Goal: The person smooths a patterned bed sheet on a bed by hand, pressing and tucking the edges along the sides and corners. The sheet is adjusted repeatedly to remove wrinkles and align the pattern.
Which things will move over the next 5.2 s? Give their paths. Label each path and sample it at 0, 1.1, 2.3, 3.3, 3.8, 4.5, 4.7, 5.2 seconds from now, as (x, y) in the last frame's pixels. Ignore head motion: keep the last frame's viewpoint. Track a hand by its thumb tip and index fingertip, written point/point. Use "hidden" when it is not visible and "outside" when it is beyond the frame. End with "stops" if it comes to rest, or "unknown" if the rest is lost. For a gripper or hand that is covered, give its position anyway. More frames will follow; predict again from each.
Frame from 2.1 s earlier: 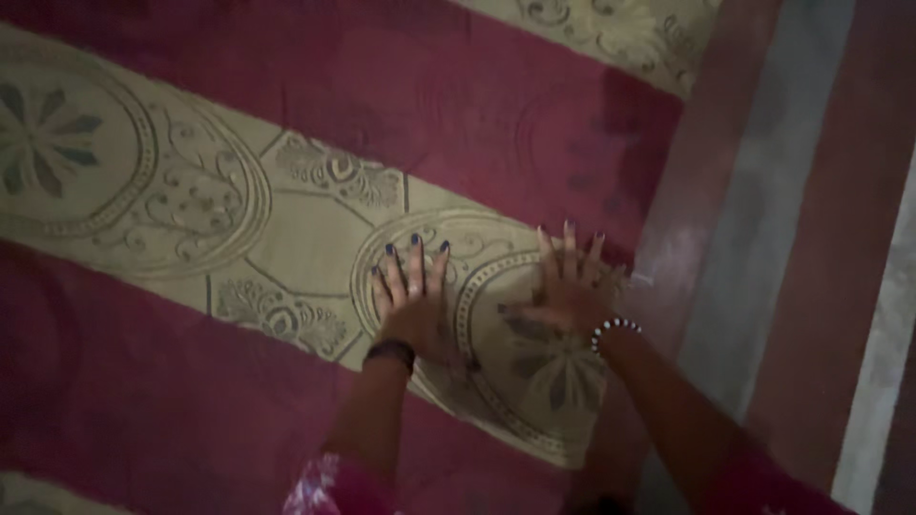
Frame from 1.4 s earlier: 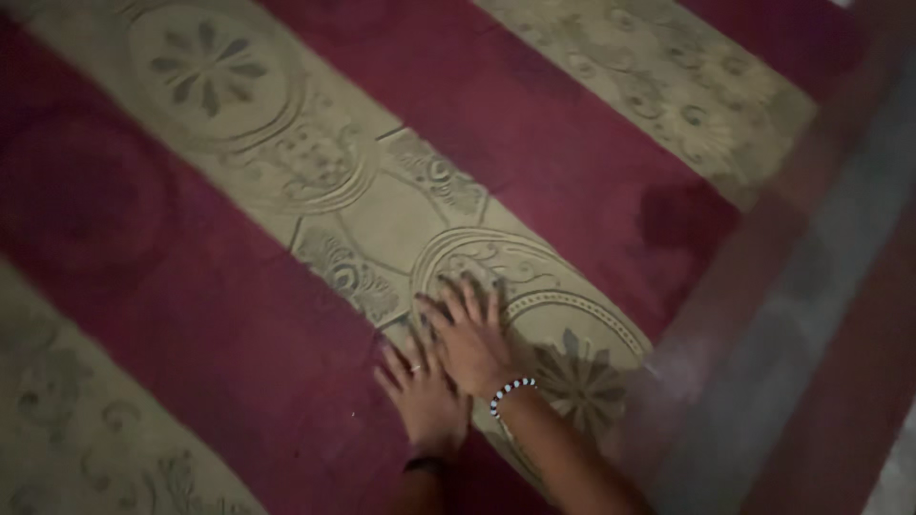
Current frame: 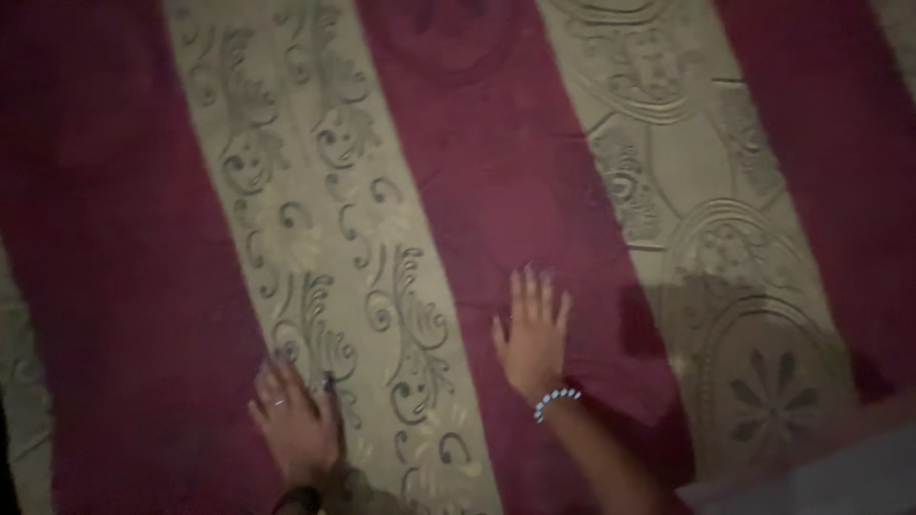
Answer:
maroon and beige patterned bed sheet: (458, 236) (339, 273) (284, 207) (251, 163) (160, 159) (190, 144) (216, 162) (208, 195)
left hand: (329, 385)/(284, 355) (84, 466)/(23, 451) (164, 375)/(107, 341) (77, 310)/outside (20, 307)/outside (25, 303)/outside (33, 298)/outside (61, 496)/outside
right hand: (494, 317)/(517, 272) (190, 510)/(142, 478) (257, 313)/(276, 253) (119, 288)/(107, 233) outside (26, 299)/outside (92, 357)/(63, 312) (118, 425)/(101, 372)

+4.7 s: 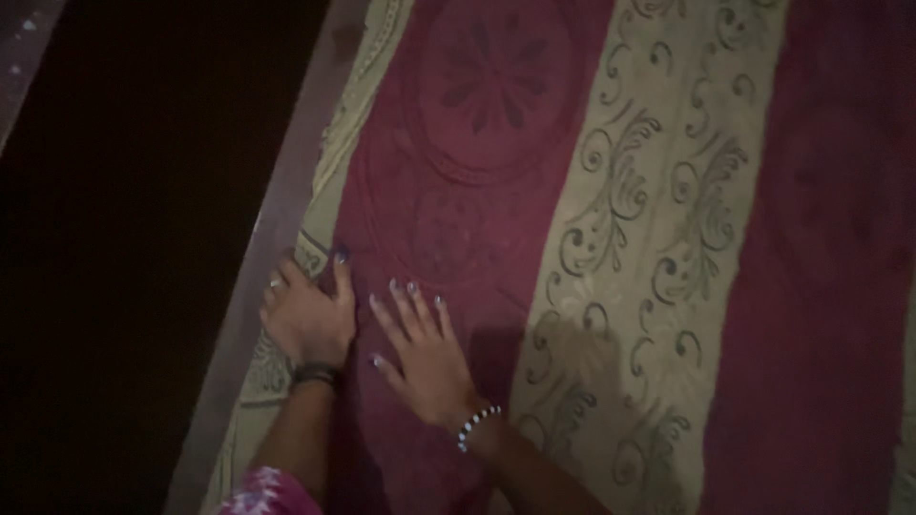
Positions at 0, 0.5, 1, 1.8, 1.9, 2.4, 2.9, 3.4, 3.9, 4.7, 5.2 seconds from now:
maroon and beige patterned bed sheet: (601, 257) (598, 299) (598, 322) (669, 326) (664, 327) (674, 253) (664, 268) (630, 401) (649, 346) (686, 310) (703, 260)
left hand: (343, 262)/(283, 254) (279, 489)/(220, 449) outside (485, 359)/(458, 303) (479, 341)/(453, 288) (478, 260)/(454, 208) (477, 270)/(433, 198) (411, 479)/(369, 356) (401, 458)/(366, 351) (622, 345)/(609, 292) (669, 301)/(630, 229)
right hand: (373, 361)/(374, 302) (356, 442)/(370, 379) outside (496, 425)/(529, 352) (528, 385)/(580, 330) (518, 339)/(501, 274) (612, 278)/(651, 234) (631, 373)/(686, 350) (721, 344)/(761, 315) (719, 356)/(784, 325) (711, 357)/(777, 320)

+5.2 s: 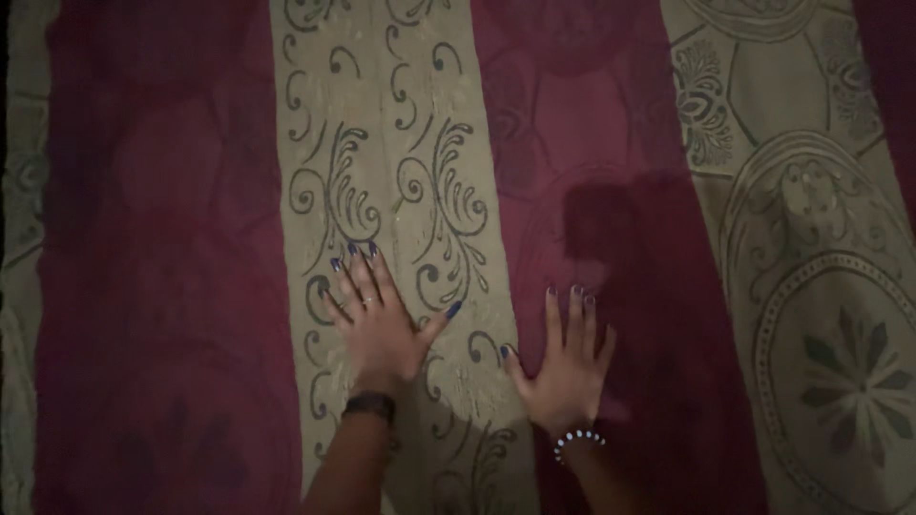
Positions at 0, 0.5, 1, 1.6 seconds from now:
maroon and beige patterned bed sheet: (458, 257) (494, 216) (536, 217) (495, 222)
right hand: (509, 353)/(554, 290) (509, 350)/(554, 292) (511, 297)/(557, 224) (500, 292)/(520, 191)

